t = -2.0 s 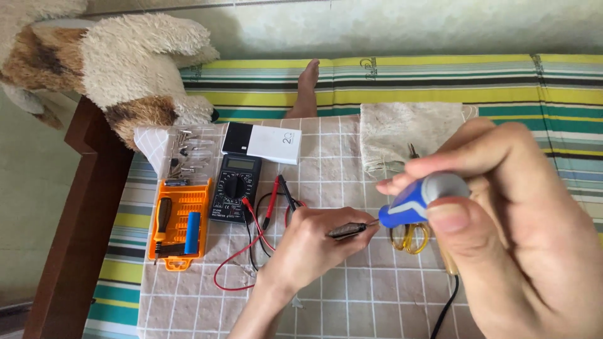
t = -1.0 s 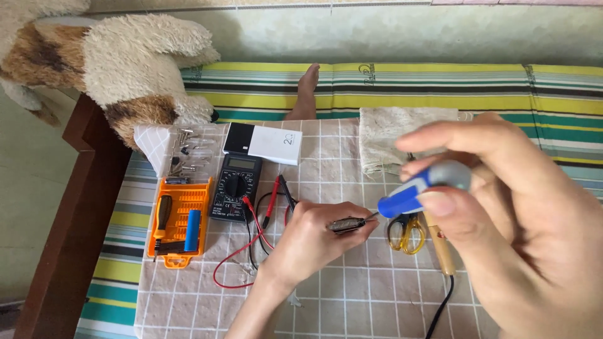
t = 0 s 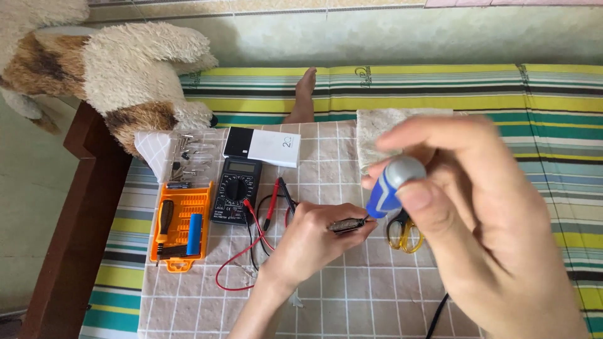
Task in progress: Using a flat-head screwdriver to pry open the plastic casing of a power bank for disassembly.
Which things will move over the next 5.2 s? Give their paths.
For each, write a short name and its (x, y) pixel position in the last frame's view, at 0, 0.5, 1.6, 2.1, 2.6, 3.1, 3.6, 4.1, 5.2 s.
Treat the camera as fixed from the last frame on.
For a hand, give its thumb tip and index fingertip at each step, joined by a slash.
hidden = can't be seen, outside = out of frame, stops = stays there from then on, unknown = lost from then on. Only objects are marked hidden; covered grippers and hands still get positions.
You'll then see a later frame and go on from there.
blue and gray flat-head screwdriver: (386, 194) (396, 207) (376, 178) (393, 174) (408, 176) (397, 190) (408, 195) (428, 196) (437, 179)
slim black-rimmed power bank casing: (347, 225) (350, 226) (343, 220) (344, 218) (350, 217) (346, 221) (343, 219) (343, 217) (341, 211)
left hand: (373, 228)/(373, 220) (376, 229)/(364, 223) (365, 219)/(356, 213) (373, 217)/(354, 208) (368, 212)/(370, 218) (372, 223)/(369, 223) (376, 219)/(374, 216) (378, 219)/(371, 213) (366, 206)/(384, 214)
right hand: (410, 188)/(381, 155) (431, 173)/(401, 204) (384, 153)/(383, 144) (421, 158)/(381, 160) (427, 141)/(392, 175) (421, 165)/(371, 154) (461, 162)/(409, 195) (495, 164)/(447, 185) (420, 124)/(424, 175)

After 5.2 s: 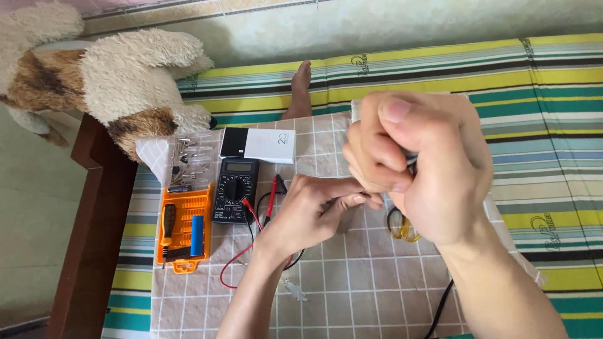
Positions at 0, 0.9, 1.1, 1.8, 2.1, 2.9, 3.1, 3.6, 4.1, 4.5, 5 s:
blue and gray flat-head screwdriver: (411, 166) (388, 176) (398, 169) (373, 188) (364, 179) (377, 194) (383, 198) (399, 158) (367, 191) (379, 192) (362, 197)
slim black-rimmed power bank casing: (334, 202) (331, 216) (333, 216) (335, 218) (342, 218) (345, 222) (344, 223) (341, 216) (334, 213) (333, 215) (332, 218)
left hand: (359, 197)/(377, 203) (371, 222)/(375, 213) (372, 223)/(374, 216) (371, 229)/(368, 220) (368, 224)/(368, 222) (357, 212)/(367, 216) (362, 217)/(370, 220) (367, 220)/(366, 214) (363, 220)/(355, 220) (365, 218)/(357, 217) (364, 222)/(344, 223)
right hand: (388, 109)/(399, 162) (382, 115)/(406, 173) (391, 118)/(383, 140) (384, 167)/(351, 161) (381, 148)/(330, 174) (397, 173)/(360, 161) (411, 180)/(354, 165) (429, 165)/(367, 155) (392, 192)/(328, 152) (417, 175)/(374, 179) (387, 179)/(336, 171)

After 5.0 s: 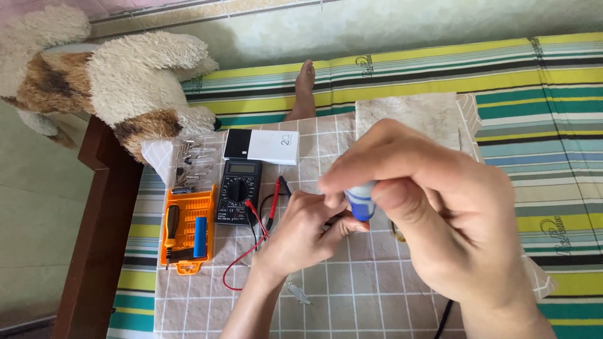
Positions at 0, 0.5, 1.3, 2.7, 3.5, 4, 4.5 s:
blue and gray flat-head screwdriver: (361, 202) (383, 194) (388, 189) (404, 187) (410, 184) (393, 180) (395, 156)
slim black-rimmed power bank casing: (334, 221) (335, 221) (340, 222) (347, 223) (334, 216) (333, 208) (328, 198)
left hand: (366, 226)/(346, 226) (365, 218)/(358, 225) (368, 218)/(363, 226) (380, 248)/(367, 225) (361, 229)/(360, 214) (359, 213)/(357, 203) (355, 200)/(350, 193)
right hand: (386, 184)/(335, 175) (411, 180)/(383, 177) (427, 177)/(373, 165) (429, 153)/(395, 176) (438, 157)/(414, 176) (412, 148)/(400, 170) (409, 117)/(398, 149)

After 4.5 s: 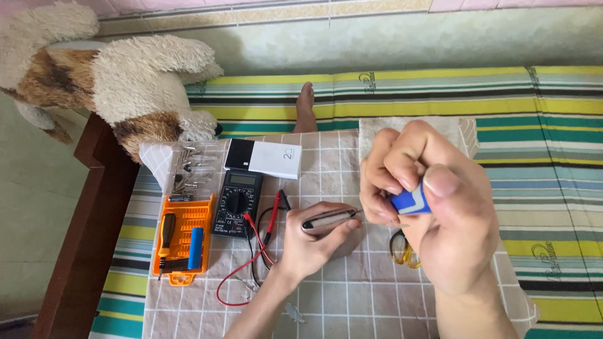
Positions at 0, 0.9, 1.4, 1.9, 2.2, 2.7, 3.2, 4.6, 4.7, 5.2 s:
blue and gray flat-head screwdriver: (410, 201) (430, 194) (415, 187) (392, 197) (416, 178) (368, 197) (385, 178) (379, 161) (390, 161) (402, 162)
slim black-rimmed power bank casing: (330, 219) (345, 234) (341, 234) (341, 240) (339, 240) (339, 233) (351, 237) (341, 222) stops
left hand: (358, 223)/(352, 216) (371, 238)/(366, 228) (368, 236)/(364, 227) (369, 243)/(366, 230) (366, 239)/(363, 227) (363, 231)/(350, 216) (367, 238)/(368, 230) (353, 199)/(383, 224) (342, 189)/(374, 224) (302, 173)/(386, 199)
right hand: (430, 171)/(411, 190) (447, 156)/(422, 178) (442, 154)/(423, 157) (405, 199)/(376, 165) (445, 170)/(410, 187) (391, 202)/(345, 189) (413, 164)/(358, 183) (409, 147)/(386, 125) (421, 151)/(393, 145) (432, 144)/(406, 137)

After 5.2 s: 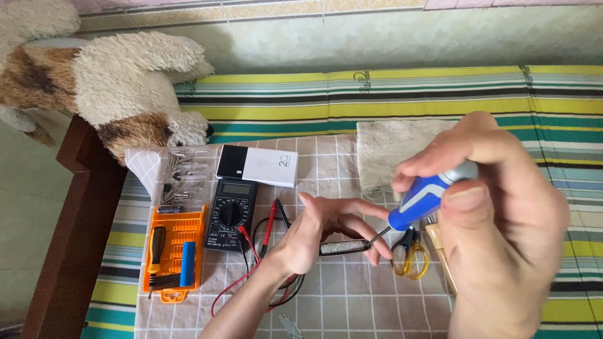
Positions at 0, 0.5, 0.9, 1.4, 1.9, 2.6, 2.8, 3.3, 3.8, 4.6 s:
blue and gray flat-head screwdriver: (421, 200) (439, 200) (435, 212) (426, 222) (428, 228) (444, 230) (464, 232) (471, 232) (425, 217) (426, 197)
slim black-rimmed power bank casing: (343, 248) (345, 248) (343, 252) (340, 238) (342, 238) (344, 245) (345, 247) (347, 253) (347, 246) (346, 226)
left hand: (303, 199)/(393, 220) (319, 197)/(389, 223) (328, 201)/(388, 232) (322, 184)/(373, 232) (326, 187)/(379, 233) (335, 191)/(379, 242) (336, 193)/(379, 243) (337, 205)/(383, 257) (331, 200)/(379, 247) (331, 193)/(376, 204)
right hand: (462, 188)/(423, 167) (483, 190)/(421, 178) (489, 195)/(452, 197) (490, 214)/(456, 202) (489, 206)/(414, 222) (504, 206)/(461, 210) (528, 202)/(473, 212) (525, 206)/(477, 207) (508, 215)/(401, 208) (482, 191)/(425, 186)

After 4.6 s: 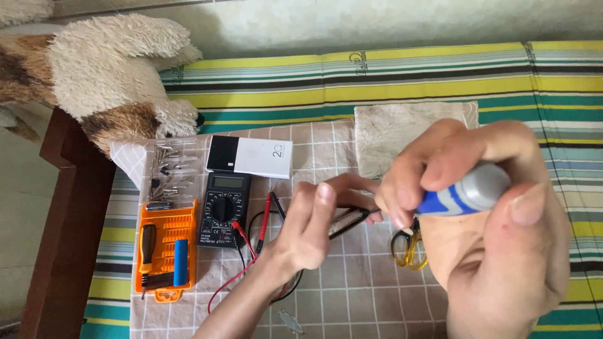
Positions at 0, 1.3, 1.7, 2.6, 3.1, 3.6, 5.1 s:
blue and gray flat-head screwdriver: (446, 198) (501, 188) (506, 186) (506, 192) (495, 202) (464, 235) (465, 189)
left hand: (328, 188)/(378, 196) (341, 189)/(390, 229) (337, 187)/(390, 228) (344, 188)/(389, 227) (357, 195)/(389, 232) (362, 195)/(388, 231) (366, 192)/(379, 227)
right hand: (526, 193)/(441, 182) (599, 154)/(497, 175) outside/(507, 173) (594, 160)/(499, 181) (587, 171)/(482, 195) (585, 195)/(482, 243) (534, 144)/(442, 200)

